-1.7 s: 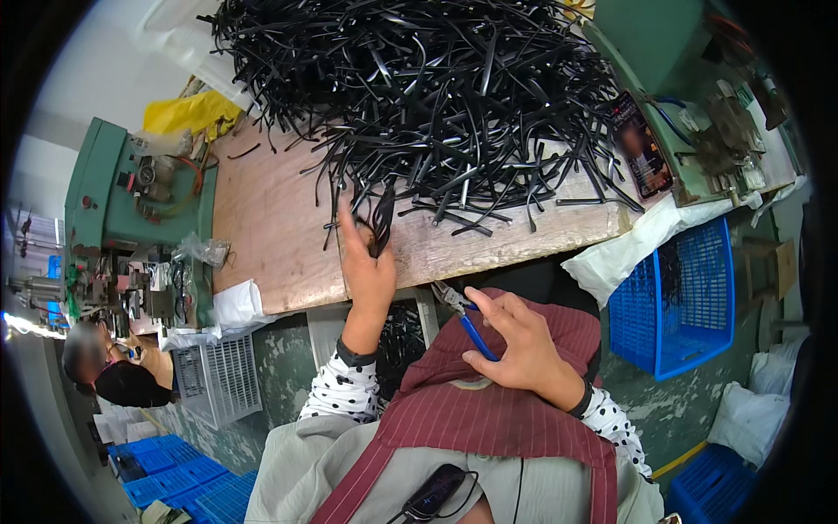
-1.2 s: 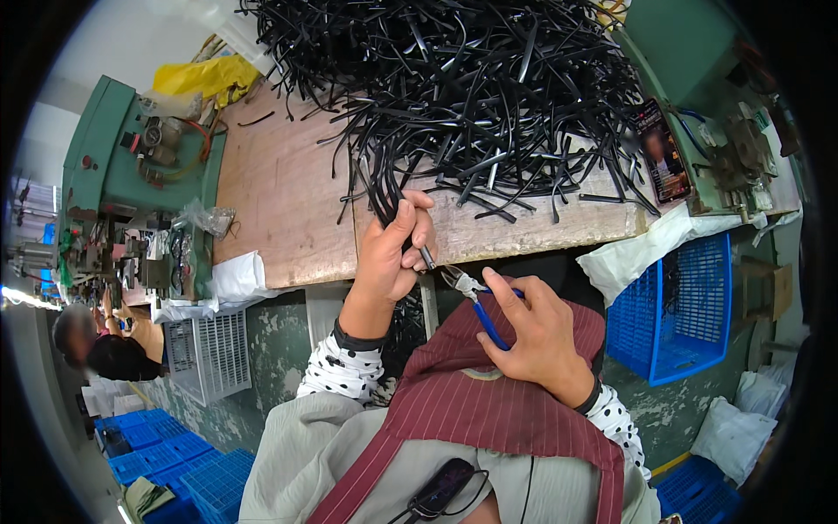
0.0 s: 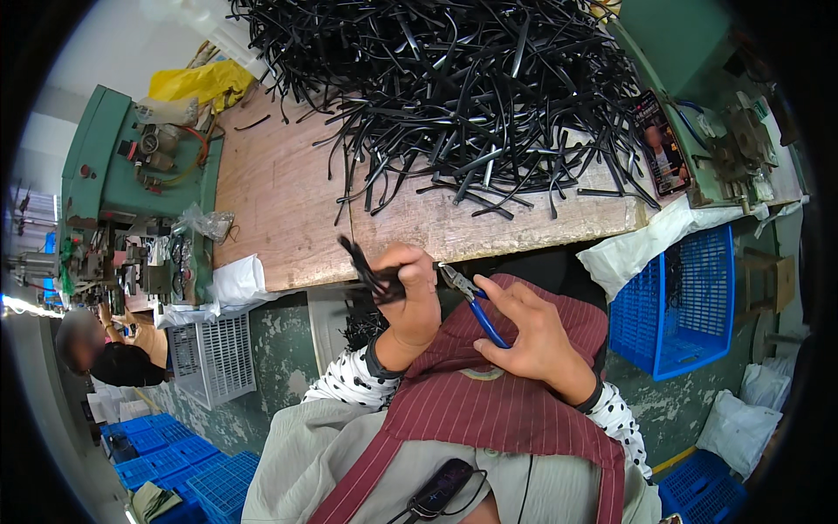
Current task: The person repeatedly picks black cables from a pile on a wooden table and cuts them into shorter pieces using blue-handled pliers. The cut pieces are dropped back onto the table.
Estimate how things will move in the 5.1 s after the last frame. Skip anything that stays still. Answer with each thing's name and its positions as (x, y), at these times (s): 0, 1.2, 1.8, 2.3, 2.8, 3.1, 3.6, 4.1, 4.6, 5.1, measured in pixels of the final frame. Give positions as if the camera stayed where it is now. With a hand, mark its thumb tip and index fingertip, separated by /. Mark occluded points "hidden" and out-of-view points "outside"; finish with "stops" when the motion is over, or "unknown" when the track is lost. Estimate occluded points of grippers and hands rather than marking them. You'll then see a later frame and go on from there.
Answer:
bunch of black strips: (380, 278) (392, 163) (395, 210) (402, 219) (375, 277) (371, 235) (403, 151) (385, 216) (401, 222) (373, 272)
left hand: (406, 268)/(413, 247) (400, 177)/(372, 149) (394, 202)/(421, 209) (403, 208)/(427, 225) (405, 275)/(413, 256) (383, 225)/(406, 228) (396, 169)/(418, 152) (379, 186)/(403, 216) (398, 197)/(413, 235) (400, 279)/(412, 265)

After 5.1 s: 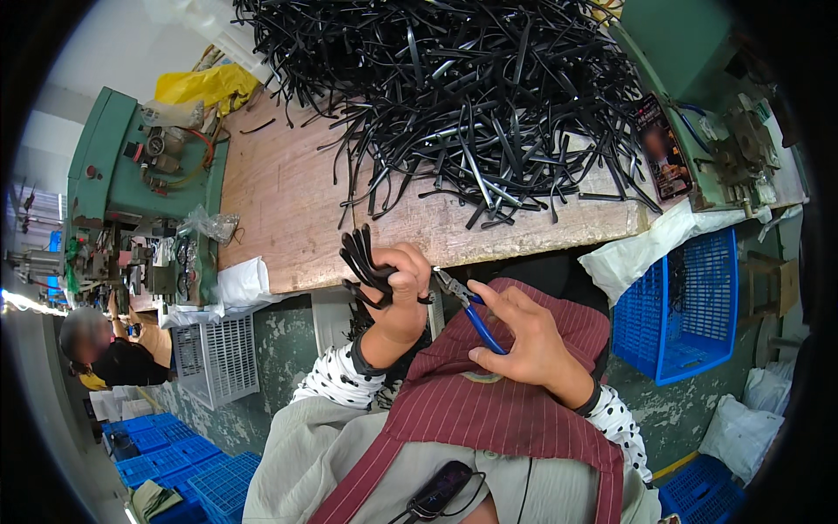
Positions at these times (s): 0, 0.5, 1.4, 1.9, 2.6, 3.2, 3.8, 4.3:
blue-handled pliers: (467, 299) (469, 300) (490, 291) (479, 294) (472, 299) (465, 310) (469, 301) (478, 302)
bunch of black strips: (375, 275) (371, 258) (431, 170) (404, 207) (398, 223) (397, 228) (384, 306) (442, 198)
left hand: (400, 282)/(413, 268) (387, 251)/(407, 259) (446, 180)/(436, 181) (414, 205)/(404, 208) (419, 216)/(441, 219) (407, 222)/(430, 232) (419, 290)/(419, 272) (456, 209)/(440, 215)
right hand: (475, 354)/(473, 282) (475, 350)/(472, 282) (487, 347)/(498, 276) (478, 346)/(487, 276) (488, 334)/(485, 277) (487, 346)/(477, 285) (478, 355)/(477, 283) (485, 353)/(484, 286)

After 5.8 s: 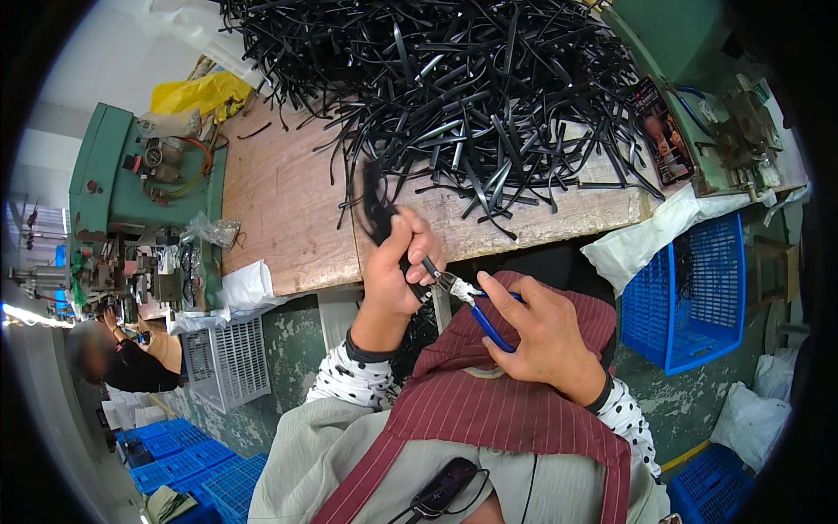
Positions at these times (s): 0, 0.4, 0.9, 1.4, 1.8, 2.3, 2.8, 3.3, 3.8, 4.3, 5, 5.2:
blue-handled pliers: (471, 296) (473, 295) (482, 295) (498, 286) (483, 291) (483, 292) (483, 294) (501, 288) (499, 285) (490, 288) stops
bunch of black strips: (384, 225) (386, 291) (456, 209) (401, 189) (403, 206) (376, 216) (371, 236) (503, 172) (406, 119) (414, 200) (376, 228) (382, 267)
left hand: (390, 212)/(413, 226) (425, 280)/(421, 264) (446, 220)/(461, 196) (419, 176)/(425, 181) (401, 184)/(421, 205) (382, 201)/(406, 218) (388, 221)/(403, 234) (505, 191)/(483, 182) (400, 146)/(386, 132) (427, 187)/(445, 194) (392, 220)/(411, 216) (424, 264)/(419, 239)
right hand: (491, 334)/(481, 276) (485, 348)/(479, 275) (488, 349)/(487, 277) (498, 340)/(504, 266) (500, 329)/(493, 270) (500, 332)/(495, 274) (492, 342)/(489, 277) (499, 341)/(506, 270) (497, 337)/(506, 266) (503, 331)/(502, 268) (500, 332)/(498, 270) (490, 343)/(494, 271)

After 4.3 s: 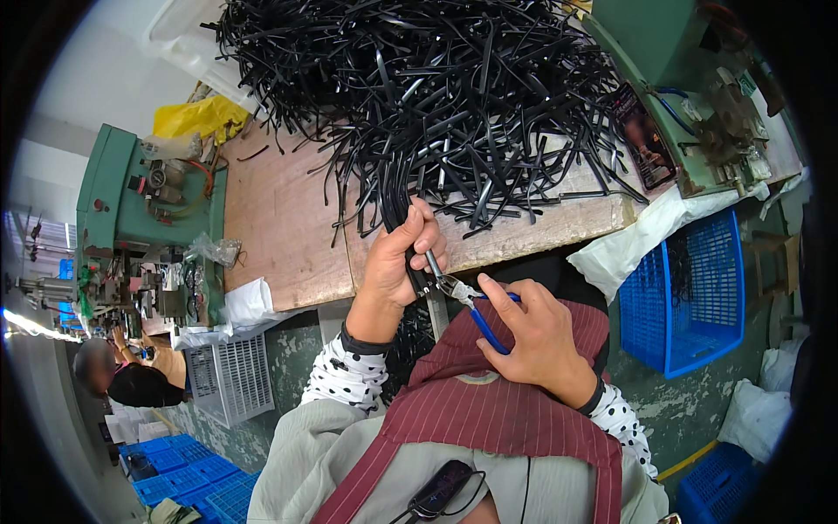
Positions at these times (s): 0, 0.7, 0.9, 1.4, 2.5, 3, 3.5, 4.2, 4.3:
blue-handled pliers: (473, 299) (473, 299) (471, 299) (477, 299) (486, 289) (466, 302) (468, 300) (490, 294) (492, 293)
bunch of black strips: (398, 219) (362, 246) (366, 281) (374, 233) (380, 225) (394, 228) (372, 276) (476, 203) (488, 203)
left hand: (410, 206)/(426, 211) (376, 238)/(394, 234) (404, 277)/(401, 255) (391, 216)/(397, 214) (406, 219)/(406, 219) (407, 226)/(426, 227) (406, 265)/(406, 251) (454, 210)/(463, 191) (464, 206)/(481, 186)
right hand: (488, 339)/(482, 279) (486, 341)/(480, 281) (477, 352)/(477, 282) (481, 347)/(480, 282) (488, 336)/(495, 270) (486, 334)/(477, 279) (477, 349)/(473, 282) (488, 342)/(492, 275) (489, 341)/(494, 274)

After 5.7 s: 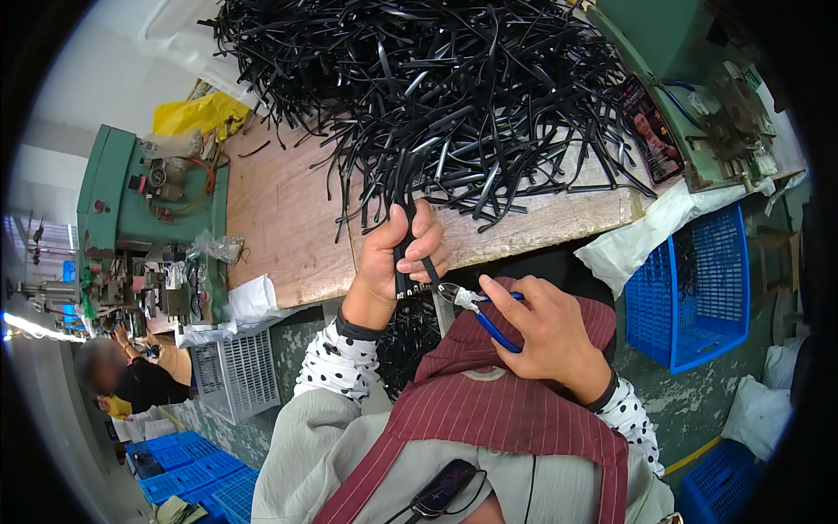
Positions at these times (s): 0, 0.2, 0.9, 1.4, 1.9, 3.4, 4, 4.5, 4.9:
blue-handled pliers: (477, 304) (487, 291) (496, 288) (508, 285) (496, 287) (471, 294) (475, 287) (478, 291) (484, 291)
bunch of black strips: (401, 216) (375, 221) (388, 222) (476, 158) (339, 145) (393, 220) (380, 234) (388, 265) (376, 248)
left hand: (390, 198)/(412, 230) (370, 223)/(404, 235) (388, 204)/(415, 217) (465, 180)/(453, 171) (358, 167)/(352, 161) (408, 215)/(420, 220) (403, 222)/(413, 228) (426, 248)/(420, 245) (402, 247)/(401, 247)
right hand: (502, 333)/(488, 277) (504, 330)/(496, 271) (501, 334)/(499, 272) (506, 333)/(513, 266) (497, 336)/(503, 269) (489, 330)/(481, 272) (494, 322)/(486, 265) (487, 339)/(483, 272) (486, 337)/(486, 274)

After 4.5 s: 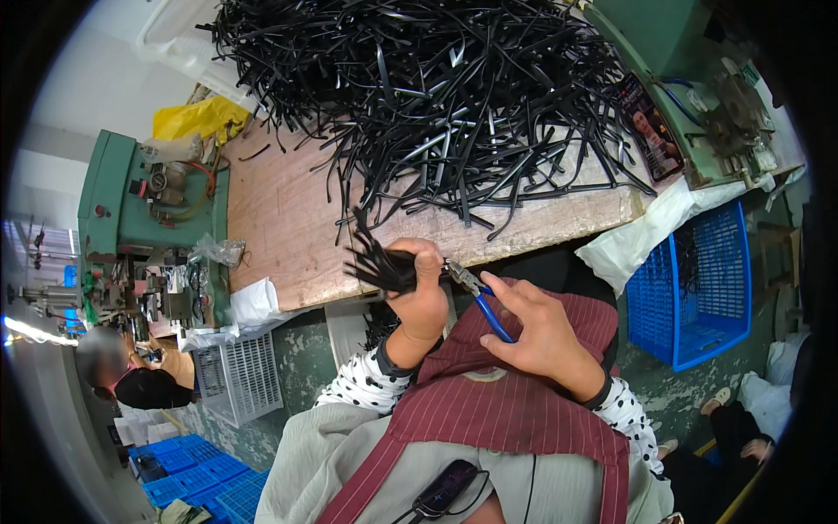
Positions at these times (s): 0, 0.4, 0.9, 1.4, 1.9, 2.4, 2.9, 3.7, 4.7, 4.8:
blue-handled pliers: (479, 292) (485, 291) (480, 295) (517, 284) (495, 285) (489, 288) (495, 293) (485, 283) (481, 295) (481, 292)
bunch of black strips: (389, 267) (377, 251) hidden hidden hidden hidden hidden hidden hidden hidden
few black strips: hidden hidden hidden (449, 141) (449, 214) (422, 229) (409, 237) (426, 180) (429, 214) (414, 224)
left hand: (427, 250)/(421, 247) (403, 249)/(402, 249) (395, 264)/(391, 252) (439, 136)/(448, 127) (435, 190)/(458, 211) (402, 213)/(430, 224) (412, 236)/(435, 235) (421, 170)/(417, 157) (432, 215)/(457, 221) (421, 219)/(442, 223)
right hand: (489, 339)/(484, 273) (488, 338)/(487, 275) (483, 342)/(486, 278) (510, 335)/(522, 269) (509, 326)/(509, 265) (503, 331)/(503, 267) (497, 341)/(497, 275) (486, 334)/(495, 264) (503, 333)/(494, 273) (501, 332)/(492, 273)

